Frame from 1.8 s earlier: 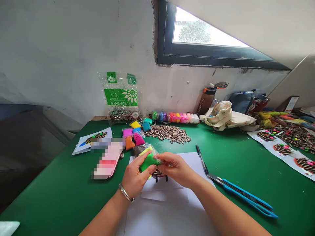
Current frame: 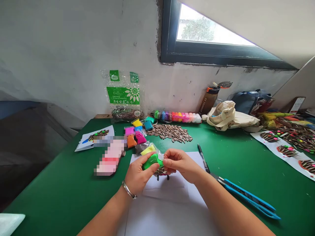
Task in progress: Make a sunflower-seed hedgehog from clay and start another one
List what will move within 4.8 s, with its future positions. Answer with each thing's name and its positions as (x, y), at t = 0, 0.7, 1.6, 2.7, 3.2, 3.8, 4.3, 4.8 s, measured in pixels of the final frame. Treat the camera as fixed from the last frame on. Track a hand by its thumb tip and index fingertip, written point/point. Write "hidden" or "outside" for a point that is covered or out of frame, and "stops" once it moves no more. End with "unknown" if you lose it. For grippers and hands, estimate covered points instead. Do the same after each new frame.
green clay packet: (153, 162) (148, 156) (155, 163) stops
left hand: (158, 164)/(155, 153) (150, 157)/(148, 148) (144, 154)/(158, 156) (135, 150)/(154, 148) (131, 148)/(151, 147) (136, 150)/(153, 148) (134, 148)/(150, 146) (138, 150)/(155, 148)
right hand: (165, 161)/(166, 162) (170, 150)/(171, 150) (153, 176)/(144, 167) (147, 184)/(149, 154) (150, 181)/(150, 152) (148, 193)/(145, 159) (152, 181)/(145, 165) (162, 162)/(159, 166)

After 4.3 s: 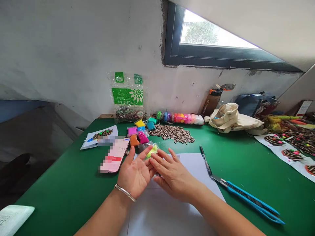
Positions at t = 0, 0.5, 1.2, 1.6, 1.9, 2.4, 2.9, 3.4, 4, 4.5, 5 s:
green clay packet: (158, 162) (158, 162) (158, 162) (158, 162) (158, 162) (158, 162) (151, 164) (151, 159) stops
magenta clay packet: (143, 138) (143, 138) (143, 138) (143, 138) (143, 138) (143, 138) (143, 138) (143, 138) (143, 135) (154, 160) (156, 163)
left hand: (138, 147)/(153, 145) (142, 148)/(158, 147) (147, 152)/(152, 153) (150, 154)/(153, 154) (150, 155)/(153, 155) (150, 154)/(152, 154) (147, 151)/(147, 150) (153, 162)/(157, 156) (152, 163)/(156, 155) (158, 161)/(158, 152) (162, 164)/(163, 161)
right hand: (154, 180)/(148, 164) (165, 161)/(161, 165) (172, 161)/(171, 166) (174, 160)/(175, 166) (177, 161)/(173, 166) (177, 159)/(171, 162) (162, 159)/(165, 164) (155, 143)/(156, 149) (145, 129)/(144, 132) (161, 155)/(160, 157) (169, 164)/(163, 160)

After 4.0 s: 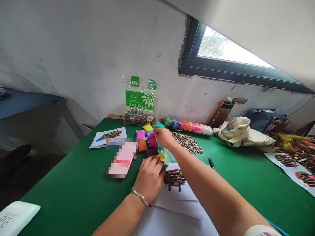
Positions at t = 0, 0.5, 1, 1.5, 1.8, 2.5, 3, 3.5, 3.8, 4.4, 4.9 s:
green clay packet: (164, 167) (167, 167) (171, 167) (177, 168) stops
magenta clay packet: (153, 140) (169, 168) (169, 172) (168, 173) (169, 172) (170, 174) (173, 175) (173, 176) (173, 177) (172, 179) (173, 183)
left hand: (163, 170)/(168, 163) (174, 170)/(172, 160) (177, 174)/(176, 170) (177, 174)/(177, 171) (177, 175)/(177, 172) (177, 176)/(177, 173) (177, 171)/(175, 169) (178, 172)/(176, 169) (177, 171)/(176, 169) (181, 174)/(177, 173) (181, 175)/(178, 177)
right hand: (156, 134)/(155, 137) (177, 165)/(176, 166) (183, 174)/(177, 169) (181, 176)/(177, 171) (181, 174)/(177, 171) (181, 174)/(183, 178) (188, 171)/(184, 175) (185, 175)/(181, 178) (187, 173)/(183, 180) (182, 179)/(181, 181) (184, 177)/(186, 182)

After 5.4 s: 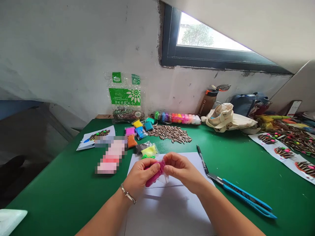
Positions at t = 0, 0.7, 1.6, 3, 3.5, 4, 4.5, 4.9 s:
magenta clay packet: (156, 172) (154, 173) (157, 174) (157, 178) (158, 179) (156, 175) (149, 167) (145, 156)
paper card with seed hedgehog: (163, 182) (163, 182) (163, 182) (163, 182) (163, 182) (163, 182) (163, 182) (158, 170)
left hand: (162, 163)/(161, 168) (160, 163)/(160, 166) (164, 163)/(163, 169) (165, 164)/(163, 174) (165, 163)/(162, 175) (162, 161)/(158, 171) (153, 154)/(152, 158) (145, 148)/(146, 148)
right hand: (165, 168)/(164, 165) (166, 169)/(162, 163) (164, 169)/(163, 173) (166, 172)/(161, 173) (167, 168)/(166, 172) (168, 165)/(162, 167) (172, 154)/(169, 156) (174, 152)/(172, 152)

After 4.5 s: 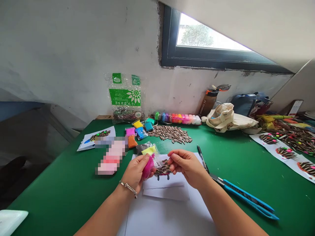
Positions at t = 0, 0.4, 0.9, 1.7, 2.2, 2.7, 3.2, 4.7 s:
green clay packet: (145, 156) (144, 155) (142, 154) (138, 150) (136, 148) stops
magenta clay packet: (149, 167) (145, 157) (139, 150) (141, 151) (146, 152) hidden hidden hidden
paper card with seed hedgehog: (163, 170) (158, 171) (158, 170) (158, 174) (165, 177) stops
left hand: (153, 154)/(153, 159) (145, 149)/(146, 149) (142, 142)/(140, 142) (143, 144)/(142, 142) (151, 151)/(150, 146) (173, 165)/(174, 163) (171, 160)/(167, 158) (165, 160)/(163, 168)
right hand: (172, 154)/(169, 156) (174, 153)/(173, 152) (170, 160)/(166, 161) (172, 163)/(167, 165) (177, 154)/(173, 152) (167, 166)/(161, 164) (167, 161)/(162, 159) (165, 162)/(162, 167)

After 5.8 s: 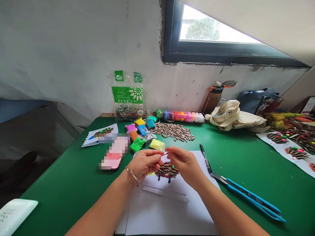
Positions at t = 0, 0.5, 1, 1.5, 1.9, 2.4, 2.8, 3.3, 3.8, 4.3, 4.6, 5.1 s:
small magenta clay piece: (165, 153) (164, 156) (162, 159) (161, 162) (159, 162) (156, 165) (159, 164) (155, 165) (156, 164) (154, 165) (155, 166) hidden
left hand: (164, 156)/(163, 154) (166, 155)/(162, 159) (166, 155)/(161, 160) (165, 153)/(160, 159) (164, 154)/(160, 159) (161, 152)/(159, 159) (161, 155)/(162, 156) (161, 153)/(160, 159) (161, 153)/(160, 157) (160, 152)/(159, 159) (163, 152)/(160, 163) (166, 151)/(165, 172)
right hand: (169, 154)/(165, 151) (166, 156)/(167, 158) (166, 156)/(169, 160) (170, 154)/(169, 157) (171, 151)/(175, 162) (169, 159)/(167, 164) (172, 157)/(166, 157) (172, 165)/(165, 164) (165, 167)/(160, 170) (168, 171)/(161, 173) (174, 161)/(168, 159) (166, 162)/(162, 163)

